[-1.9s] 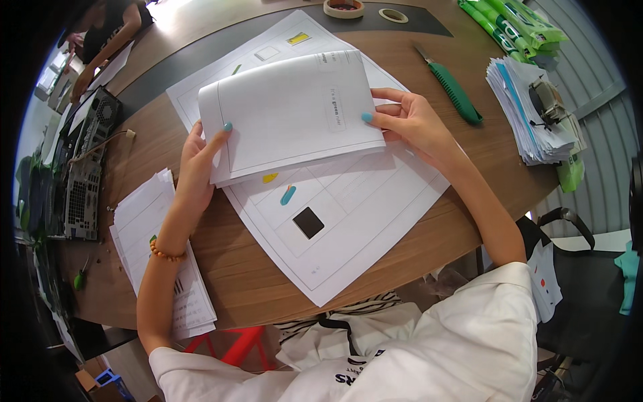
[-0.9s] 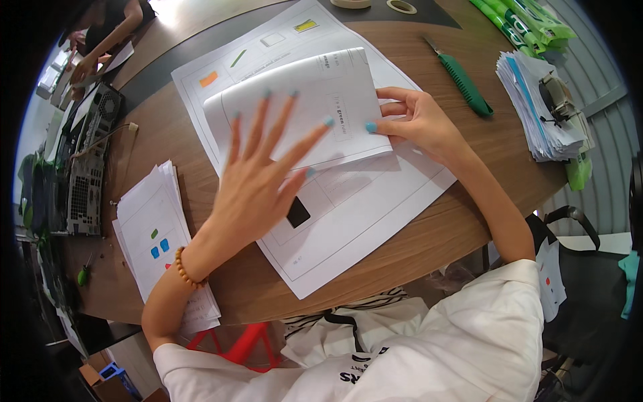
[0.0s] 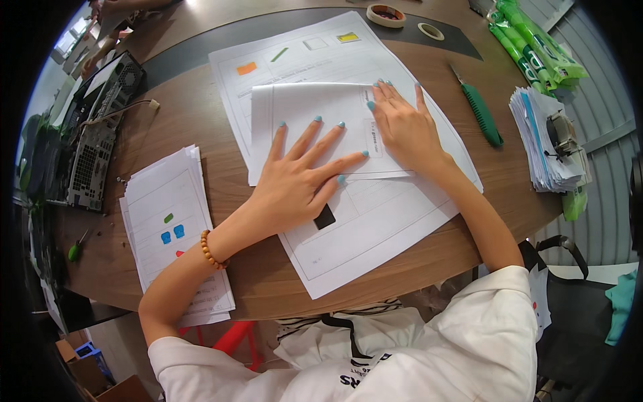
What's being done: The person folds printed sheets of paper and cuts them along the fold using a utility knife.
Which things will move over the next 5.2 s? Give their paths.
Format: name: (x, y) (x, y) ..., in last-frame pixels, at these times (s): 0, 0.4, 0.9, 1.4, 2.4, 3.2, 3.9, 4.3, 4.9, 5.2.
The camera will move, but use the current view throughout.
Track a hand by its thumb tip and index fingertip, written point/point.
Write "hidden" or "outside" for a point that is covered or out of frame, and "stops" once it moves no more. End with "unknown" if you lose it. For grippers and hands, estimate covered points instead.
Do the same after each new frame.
folded white printed sheet with text: (327, 131) (336, 123) (315, 124) (304, 121) (276, 138) (264, 135) stops
green utility knife: (479, 109) (479, 109) (479, 109) (479, 109) (467, 97) (423, 156) (412, 152) (396, 142) (350, 102) (298, 65)
left hand: (331, 176)/(359, 156) (343, 172)/(368, 149) (340, 178)/(361, 155) (333, 171)/(338, 157) (325, 210)/(338, 148) (309, 170)/(310, 123) (319, 173)/(339, 157) (319, 173)/(342, 157) (328, 172)/(349, 154) (327, 171)/(351, 153)
right hand: (374, 108)/(377, 88) (393, 100)/(409, 78) (300, 102)/(310, 85) (311, 68)/(319, 61) (466, 110)/(478, 104) (440, 169)/(426, 147) (422, 166)/(415, 139) (407, 158)/(401, 129) (365, 115)/(360, 90) (316, 75)/(315, 56)

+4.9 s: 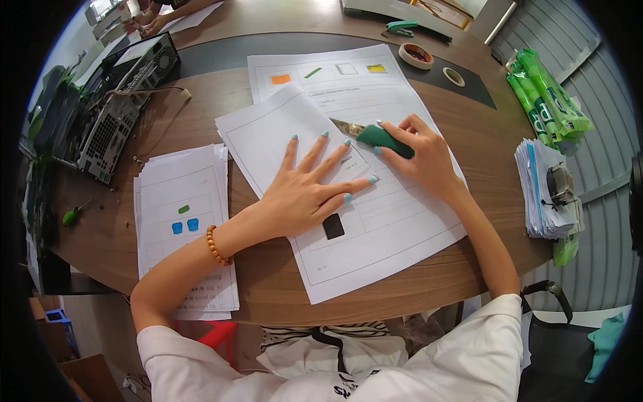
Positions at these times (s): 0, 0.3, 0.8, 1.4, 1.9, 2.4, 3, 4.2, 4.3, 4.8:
folded white printed sheet with text: (291, 151) (291, 154) (295, 155) (292, 156) (334, 185) (329, 185) stops
green utility knife: (376, 137) (332, 93) (385, 120) (383, 117) (398, 105) (444, 276) (433, 278) (432, 262) (432, 259) (427, 212)
left hand: (345, 198)/(366, 184) (344, 197)/(368, 184) (331, 180)/(353, 148) (323, 176)/(348, 144) (349, 240)/(378, 200) (335, 220)/(369, 202) (336, 222)/(366, 202) (331, 221)/(363, 216) stops
right hand: (385, 151)/(384, 127) (346, 105)/(348, 86) (376, 152)/(389, 149) (374, 171)/(372, 147) (398, 146)/(398, 127) (443, 295)/(455, 266) (436, 299)/(447, 268) (429, 282)/(443, 253) (427, 278)/(441, 250) (422, 229)/(430, 203)

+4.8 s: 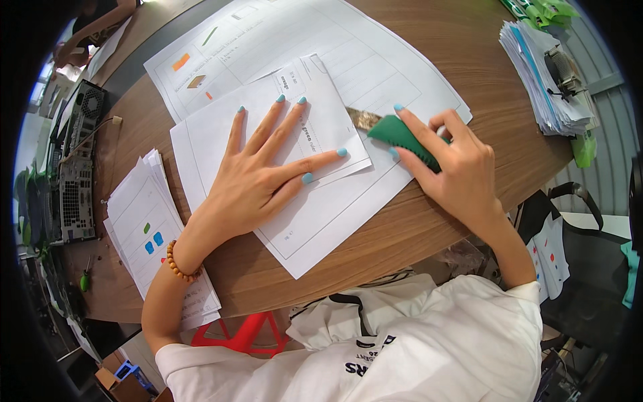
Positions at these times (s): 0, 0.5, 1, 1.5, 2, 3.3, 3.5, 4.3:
folded white printed sheet with text: (271, 136) (272, 138) (276, 133) (278, 134) (279, 134) (263, 132) (266, 128) (137, 258)
green utility knife: (392, 131) (383, 35) (444, 212) (427, 192) (381, 94) (373, 36) stops
left hand: (293, 175)/(329, 158) (302, 182)/(327, 145) (300, 185)/(311, 118) unknown
right hand: (404, 151)/(403, 116) (397, 55)/(400, 27) (456, 232)/(464, 193) (435, 213)/(441, 180) (393, 112)/(389, 80) (331, 73)/(333, 55) (321, 104)/(312, 91) (176, 280)/(147, 271)

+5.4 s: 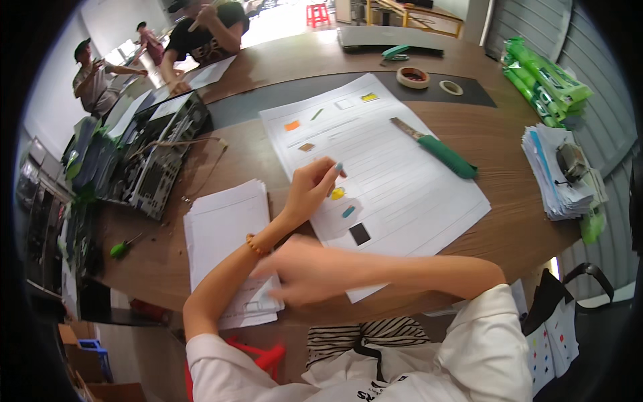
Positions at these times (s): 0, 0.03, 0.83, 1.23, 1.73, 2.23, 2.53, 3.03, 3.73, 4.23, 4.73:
large worksheet with school supply pictures: (377, 181) (377, 181) (404, 198) (407, 211) (414, 235) (423, 218) (412, 217) (406, 216) (419, 217) (411, 209) (408, 210)
left hand: (340, 169)/(344, 178) (340, 170)/(342, 178) (352, 197)/(352, 187) (324, 165)/(294, 137) (339, 170)/(346, 163) (335, 169)/(341, 167) (366, 229)/(386, 207) (359, 228)/(380, 207) (357, 221)/(371, 209) (346, 170)/(344, 166) (345, 170)/(343, 169)
right hand: (289, 275)/(283, 260) (314, 242)/(309, 222) (482, 215)/(484, 169) (476, 313)/(457, 286) (526, 267)/(522, 265) (430, 168)/(423, 164) (422, 162)/(415, 157) (423, 161)/(410, 150) (413, 164)/(416, 153) (423, 155)/(428, 144) (423, 155)/(423, 146)

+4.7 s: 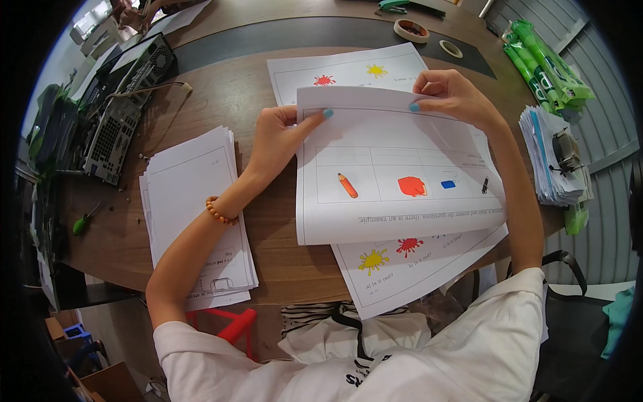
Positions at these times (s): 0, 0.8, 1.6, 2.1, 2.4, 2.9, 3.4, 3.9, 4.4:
large worksheet with school supply pictures: (397, 168) (398, 172) (390, 156) (386, 149) (382, 148) (387, 147) (386, 153) (373, 154) (371, 153)
left hand: (326, 117)/(323, 116) (323, 117)/(322, 118) (302, 117)/(302, 120) (296, 110)/(298, 119) (299, 108)/(298, 119) (306, 105)/(302, 117) (302, 109)/(299, 118) (295, 108)/(293, 118) (290, 107)/(288, 116)
right hand: (418, 109)/(417, 99) (423, 105)/(424, 86) (366, 281)/(339, 234) (372, 265)/(345, 218) (361, 273)/(337, 214) (330, 297)/(297, 236) (370, 231)/(338, 191) (480, 143)/(485, 173) (495, 166)/(505, 188)

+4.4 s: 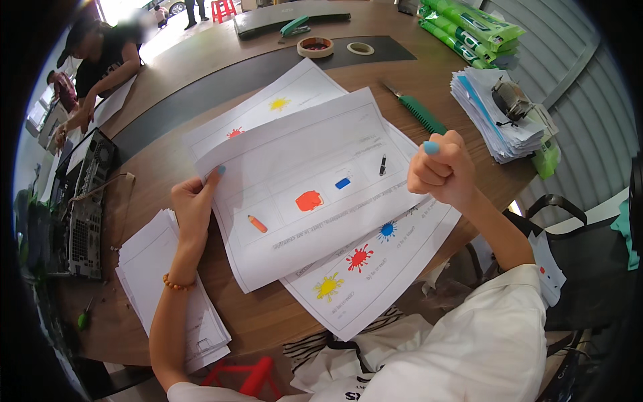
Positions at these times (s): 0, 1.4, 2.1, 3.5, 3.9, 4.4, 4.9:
large worksheet with school supply pictures: (306, 186) (285, 173) (292, 215) (296, 149) (317, 183) (289, 266) (310, 254)
left hand: (217, 170)/(220, 177) (189, 195)/(208, 197) (297, 252)/(320, 220) (250, 189)/(253, 191) (225, 176)/(239, 159) (265, 213)/(271, 201) (244, 196)/(262, 190)
right hand: (420, 158)/(445, 174) (362, 143)/(344, 127) (379, 98)/(375, 80) (356, 120)/(351, 128) (365, 135)/(354, 131) (283, 219)/(265, 207) (274, 179)/(296, 178)

